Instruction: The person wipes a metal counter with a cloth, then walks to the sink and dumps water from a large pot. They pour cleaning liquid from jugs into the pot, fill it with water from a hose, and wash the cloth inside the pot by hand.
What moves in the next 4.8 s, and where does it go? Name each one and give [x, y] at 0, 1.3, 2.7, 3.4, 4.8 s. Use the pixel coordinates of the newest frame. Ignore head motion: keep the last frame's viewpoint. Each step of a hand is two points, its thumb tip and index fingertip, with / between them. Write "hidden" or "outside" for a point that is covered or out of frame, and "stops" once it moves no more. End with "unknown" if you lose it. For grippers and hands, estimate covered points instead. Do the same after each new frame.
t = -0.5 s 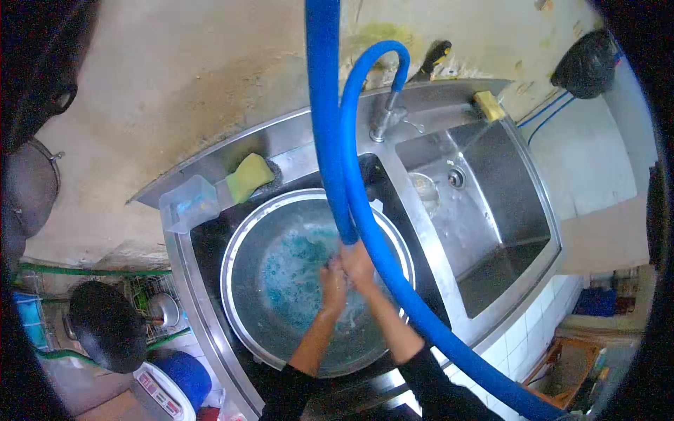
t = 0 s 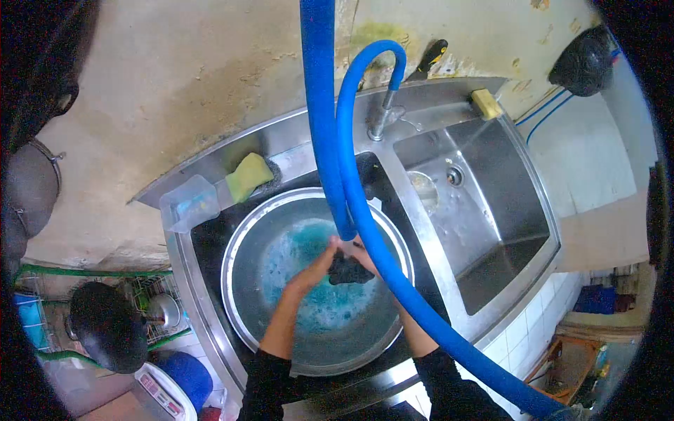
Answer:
dark wet cloth: [349, 269] [344, 266] [344, 247] [334, 242] [350, 265]
left hand: [341, 246]/[347, 253] [318, 262]/[330, 258] [333, 233]/[349, 228] [341, 239]/[333, 239] [335, 247]/[340, 242]
right hand: [342, 246]/[342, 244] [353, 238]/[352, 237] [334, 232]/[350, 227] [330, 258]/[330, 250] [337, 235]/[340, 231]

